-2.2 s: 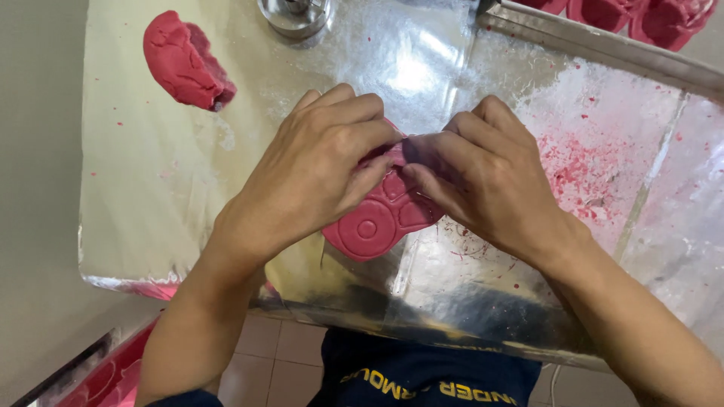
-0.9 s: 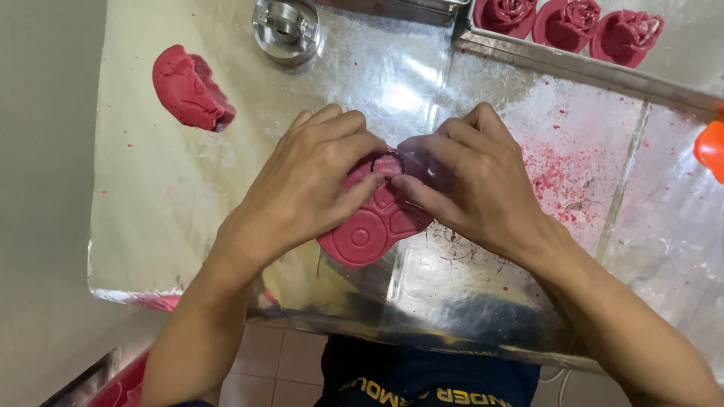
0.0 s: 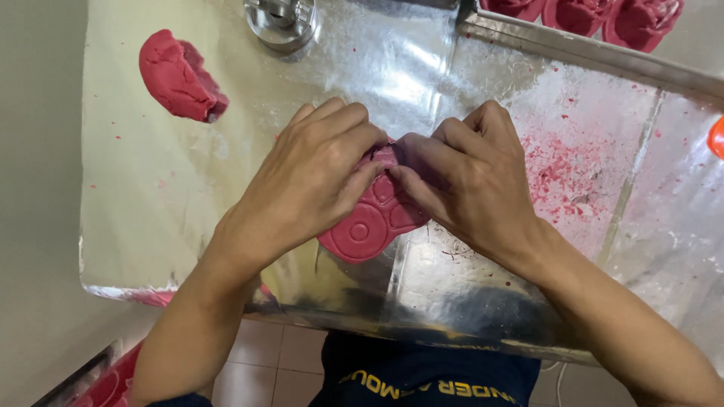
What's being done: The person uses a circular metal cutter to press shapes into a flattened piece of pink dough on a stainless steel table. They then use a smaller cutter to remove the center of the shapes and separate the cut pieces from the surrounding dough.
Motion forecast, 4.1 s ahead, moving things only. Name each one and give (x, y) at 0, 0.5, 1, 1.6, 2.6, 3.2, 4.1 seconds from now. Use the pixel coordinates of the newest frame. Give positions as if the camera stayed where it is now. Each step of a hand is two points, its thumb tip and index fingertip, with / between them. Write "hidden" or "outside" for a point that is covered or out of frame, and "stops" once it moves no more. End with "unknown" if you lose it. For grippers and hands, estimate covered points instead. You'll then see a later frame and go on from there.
small fluted metal cutter: (382, 156) (381, 155) (382, 156) (420, 129) (349, 132) (345, 130) (348, 136)
left hand: (390, 157)/(378, 153) (387, 158)/(377, 152) (388, 159)/(376, 153) (341, 125)/(350, 114) (337, 145)/(322, 142) (342, 141)/(318, 147) (342, 144)/(319, 150)
right hand: (387, 166)/(403, 143) (388, 165)/(405, 142) (388, 167)/(401, 142) (425, 149)/(440, 114) (358, 149)/(367, 135) (356, 148)/(371, 132) (361, 144)/(376, 135)

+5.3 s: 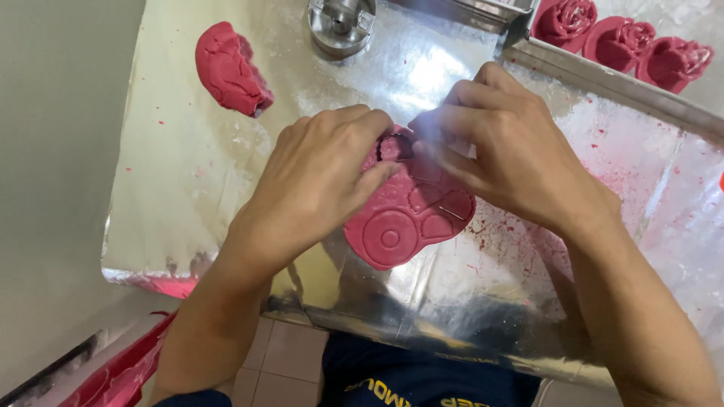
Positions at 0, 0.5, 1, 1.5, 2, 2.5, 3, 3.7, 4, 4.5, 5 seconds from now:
small fluted metal cutter: (395, 148) (393, 144) (394, 145) (394, 143) (392, 160) (367, 177) stops
left hand: (398, 164)/(385, 140) (391, 156)/(373, 144) (389, 156)/(369, 150) (390, 155)/(368, 149) (365, 148)/(363, 149) (342, 179)/(335, 170) (348, 182)/(340, 173) (338, 178)/(339, 180) (360, 196)/(334, 178) (356, 185)/(326, 191) (361, 188)/(337, 179)
right hand: (420, 150)/(426, 143) (414, 155)/(410, 138) (413, 147)/(415, 138) (408, 150)/(417, 135) (394, 175)/(403, 152) (372, 186)/(379, 162) (369, 184)/(371, 157) (376, 185)/(373, 156) (371, 191)/(368, 157) (370, 189)/(382, 168) (370, 187)/(374, 155)

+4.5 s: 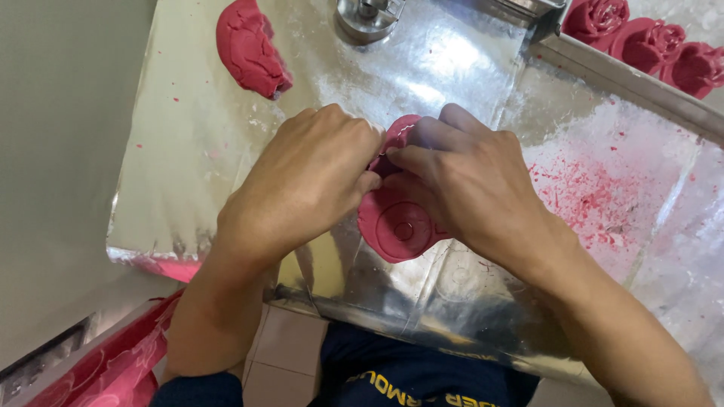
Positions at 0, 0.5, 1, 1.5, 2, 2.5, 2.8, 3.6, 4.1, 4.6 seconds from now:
small fluted metal cutter: (384, 165) (385, 166) (391, 170) (389, 169) (398, 163) (398, 194) (389, 200) (377, 201) stops
left hand: (372, 177)/(343, 182) (378, 180)/(355, 170) (365, 179)/(360, 174) (363, 181)/(356, 176) (382, 149)/(379, 147) (366, 192)/(372, 189) (363, 180)/(360, 188) (352, 186)/(342, 194) (347, 188)/(343, 186) (377, 221)/(369, 186)
right hand: (387, 182)/(400, 162) (387, 180)/(394, 148) (387, 181)/(390, 153) (393, 178)/(397, 157) (398, 172)/(424, 150) (406, 205)/(412, 176) (395, 209)/(400, 183) (399, 195)/(384, 180) (444, 193)/(430, 165) (430, 201)/(428, 177)

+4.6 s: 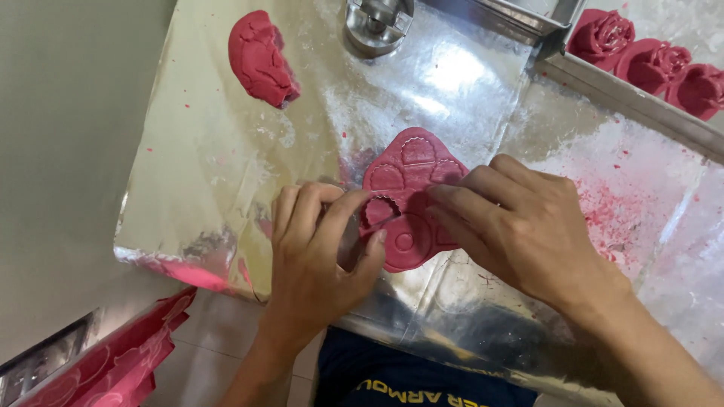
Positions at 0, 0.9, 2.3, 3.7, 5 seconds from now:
left hand: (376, 230)/(370, 194) (376, 222)/(370, 198) (370, 224)/(372, 210) (373, 221)/(368, 207) (372, 225)/(365, 209)
right hand: (430, 211)/(429, 187) (415, 211)/(413, 189) (389, 212)/(382, 193) (387, 212)/(379, 186) (397, 209)/(380, 186)

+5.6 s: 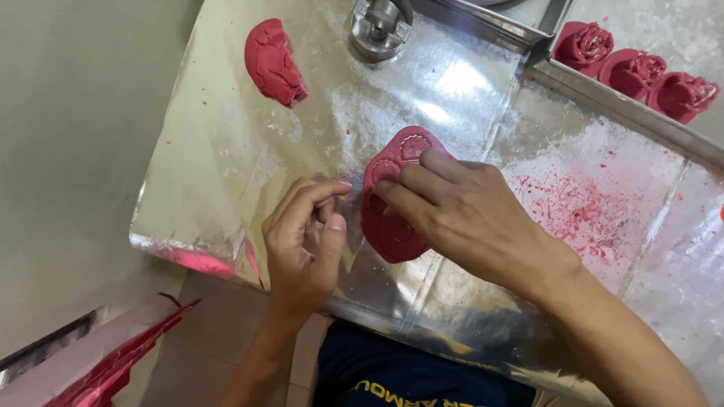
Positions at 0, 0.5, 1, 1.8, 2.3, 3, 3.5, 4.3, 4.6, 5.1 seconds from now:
small fluted metal cutter: (381, 201) (378, 199) (442, 175) (414, 184) (426, 172) (439, 174) (437, 173) (505, 240) (557, 220) (494, 160)
left hand: (341, 212)/(352, 191) (352, 208)/(361, 201) (355, 206)/(362, 201) (359, 205)/(365, 201) (414, 217)/(410, 177) (425, 201)/(429, 164) (427, 201)/(431, 162) (451, 250)/(449, 202) (302, 196)/(329, 143) (357, 165)/(407, 129)
right hand: (408, 202)/(384, 181) (407, 210)/(392, 197) (462, 171)/(450, 177) (441, 189)/(429, 180) (477, 170)/(485, 171) (482, 168)/(494, 160) (480, 164)/(494, 163) (492, 221)/(484, 214) (560, 186)/(547, 183) (499, 117)/(487, 112)

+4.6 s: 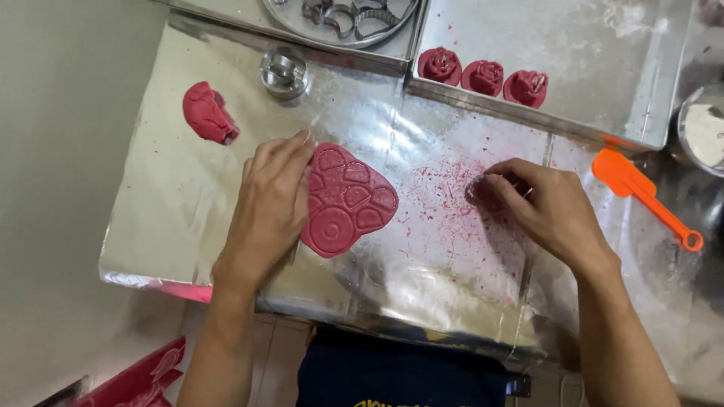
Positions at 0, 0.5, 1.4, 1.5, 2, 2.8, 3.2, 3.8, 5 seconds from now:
small fluted metal cutter: (476, 190) (437, 157) (391, 87) stops
pink dough scrap strip: hidden hidden hidden hidden hidden (465, 219) (513, 212) stops
left hand: (297, 180)/(317, 143) (342, 168)/(378, 143) (376, 155)/(386, 144) (374, 160)/(384, 147) (381, 168)/(396, 155) (468, 203)/(481, 199) (348, 186)/(383, 169) (353, 216)/(364, 186) (341, 222)/(349, 200)
right hand: (492, 179)/(487, 181) (446, 135)/(441, 134) (456, 192)/(448, 179) (456, 187)/(448, 175) (415, 184)/(413, 142) (459, 210)/(465, 202) (505, 222)/(509, 203) (423, 203)/(429, 193) (430, 246)/(433, 236)

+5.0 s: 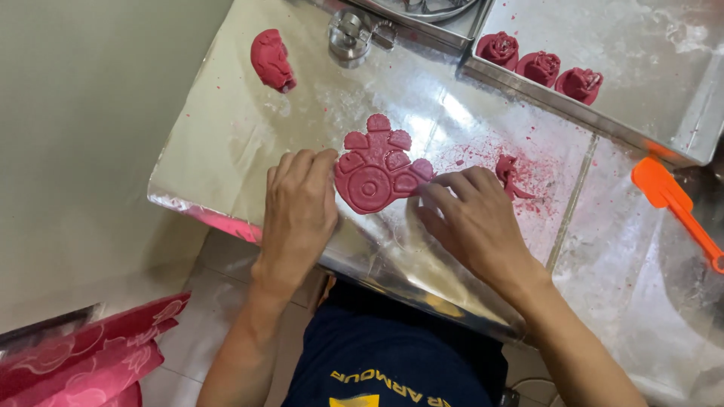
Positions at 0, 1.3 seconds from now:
left hand: (330, 180)/(339, 156) (341, 189)/(340, 184)

